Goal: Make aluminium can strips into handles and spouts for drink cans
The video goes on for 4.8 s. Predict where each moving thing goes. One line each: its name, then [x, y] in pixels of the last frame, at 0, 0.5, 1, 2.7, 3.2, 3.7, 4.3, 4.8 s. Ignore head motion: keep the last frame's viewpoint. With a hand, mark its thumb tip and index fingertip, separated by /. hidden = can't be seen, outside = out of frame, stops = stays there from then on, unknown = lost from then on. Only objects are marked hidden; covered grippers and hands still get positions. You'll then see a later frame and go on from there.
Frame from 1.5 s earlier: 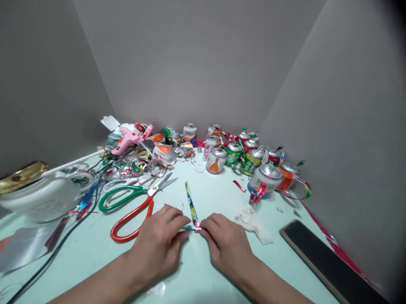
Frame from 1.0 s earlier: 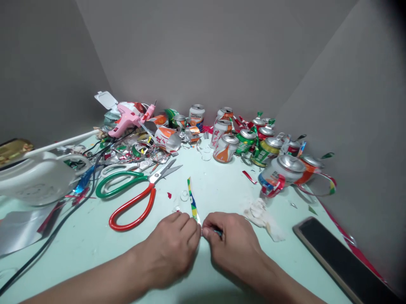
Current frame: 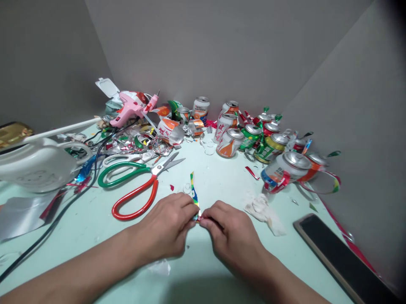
multicoloured aluminium strip: [195, 194] [194, 191] [197, 190] hidden hidden [182, 180] [213, 162] [203, 147]
thin light blue rod: [197, 219] [199, 211] [202, 202] [300, 195] [350, 168] [338, 205] stops
left hand: [192, 220]/[199, 221] [192, 219]/[196, 223] [189, 198]/[192, 198] unknown
right hand: [205, 218]/[202, 225] [204, 213]/[202, 223] [203, 201]/[205, 210] [325, 202]/[312, 197] [360, 182]/[351, 178] [355, 154]/[345, 154] [210, 169]/[210, 164] [215, 161]/[219, 158]

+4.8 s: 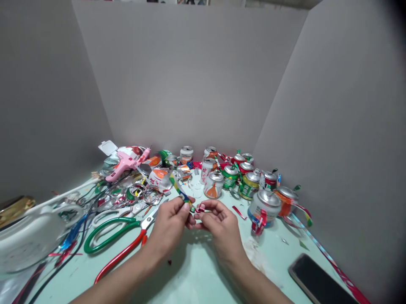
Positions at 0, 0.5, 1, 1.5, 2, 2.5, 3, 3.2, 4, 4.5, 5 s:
multicoloured aluminium strip: [186, 199] [193, 217] [193, 216] [195, 216] [181, 202] [183, 203] [183, 199] [179, 219] [193, 205] [193, 206] [199, 207]
left hand: [193, 204]/[194, 213] [182, 225]/[199, 207] [186, 218]/[198, 217] [179, 220]/[196, 211] [184, 206]/[182, 214] [187, 214]/[180, 219] [182, 210]/[173, 217] [183, 215]/[174, 216] [192, 205]/[190, 209] [194, 209]/[194, 217] [189, 204]/[187, 212]
right hand: [197, 213]/[201, 207] [195, 211]/[200, 210] [193, 221]/[195, 221] [194, 214]/[193, 218] [188, 228]/[193, 230] [183, 251]/[181, 251] [186, 239]/[182, 244] [188, 267]/[179, 270] [201, 208]/[200, 215] [203, 207]/[204, 214] [206, 205]/[207, 212]

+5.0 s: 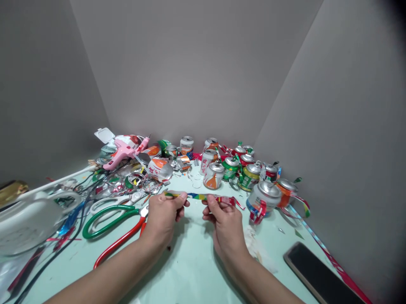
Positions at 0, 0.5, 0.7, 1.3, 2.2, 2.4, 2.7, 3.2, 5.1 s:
multicoloured aluminium strip: [199, 197] [208, 195] [207, 205] [200, 210] [192, 201] [186, 195] [185, 197] [190, 193] [201, 195]
red and green handled scissors: [129, 220] [129, 220] [129, 220] [134, 221] [135, 213] [137, 223] [150, 231] [156, 232] hidden
left hand: [189, 194]/[187, 201] [197, 210]/[197, 224] [183, 218]/[184, 223] [122, 242]/[139, 210] [145, 216]/[147, 192] [152, 219]/[155, 215] [144, 253]/[157, 210] [152, 244]/[163, 214] unknown
right hand: [206, 194]/[207, 201] [215, 186]/[214, 192] [213, 188]/[213, 192] [205, 193]/[209, 195] [204, 183]/[210, 185] [196, 180]/[202, 183] [194, 185]/[201, 187] [192, 193]/[197, 190] [207, 181]/[210, 184]

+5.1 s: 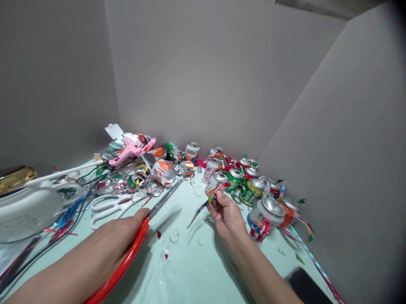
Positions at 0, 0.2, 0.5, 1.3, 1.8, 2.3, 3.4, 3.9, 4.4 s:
multicoloured aluminium strip: [206, 203] [198, 206] [196, 209] [171, 241] [175, 235] [174, 235] [190, 207] [204, 197] [219, 191]
red and green handled scissors: hidden hidden [137, 221] [131, 222] [131, 222] [131, 222] [139, 221] [148, 218] hidden
right hand: [212, 189]/[216, 193] [208, 192]/[211, 193] [205, 194]/[208, 198] [176, 221]/[182, 220] [180, 219]/[186, 218] [173, 230]/[180, 216] [192, 205]/[201, 200] [206, 194]/[213, 192] [213, 192]/[218, 192]

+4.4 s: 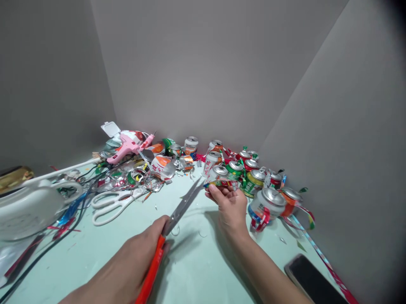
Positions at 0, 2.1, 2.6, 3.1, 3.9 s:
multicoloured aluminium strip: [217, 183] [206, 189] [205, 191] [205, 192] [183, 224]
red and green handled scissors: hidden [157, 237] [155, 238] [150, 240] [134, 216]
right hand: [210, 184]/[216, 185] [207, 187]/[215, 187] [205, 189]/[211, 191] [205, 191]/[211, 191] [193, 225]/[186, 227]

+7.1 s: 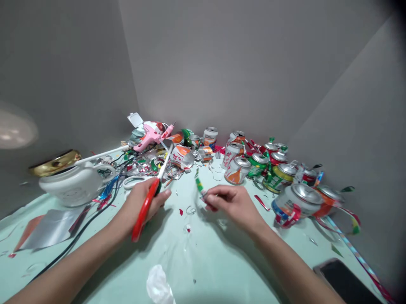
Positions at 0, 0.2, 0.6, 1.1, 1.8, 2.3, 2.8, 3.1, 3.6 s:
multicoloured aluminium strip: [202, 190] [217, 180] [231, 193] [230, 194] [215, 152] [211, 152] [214, 156] [217, 165] [220, 167]
red and green handled scissors: [153, 191] [165, 202] [165, 204] stops
short white and orange can: [237, 171] [237, 171] [237, 171] [237, 171] [239, 167] [233, 171] [230, 173] [226, 175] [227, 175]
left hand: [172, 191]/[164, 196] [166, 204]/[166, 192] [176, 201]/[174, 193] [227, 183]/[231, 184] [209, 150]/[214, 150] [206, 150]/[213, 149] [212, 154]/[216, 156] [220, 165]/[223, 164] [225, 167]/[228, 165]
right hand: [205, 198]/[203, 199] [218, 182]/[217, 183] [233, 190]/[229, 191] [254, 189]/[243, 189] [228, 168]/[251, 163] [228, 177]/[242, 161] [225, 178]/[234, 163] [222, 185]/[228, 163] [221, 185]/[236, 160]

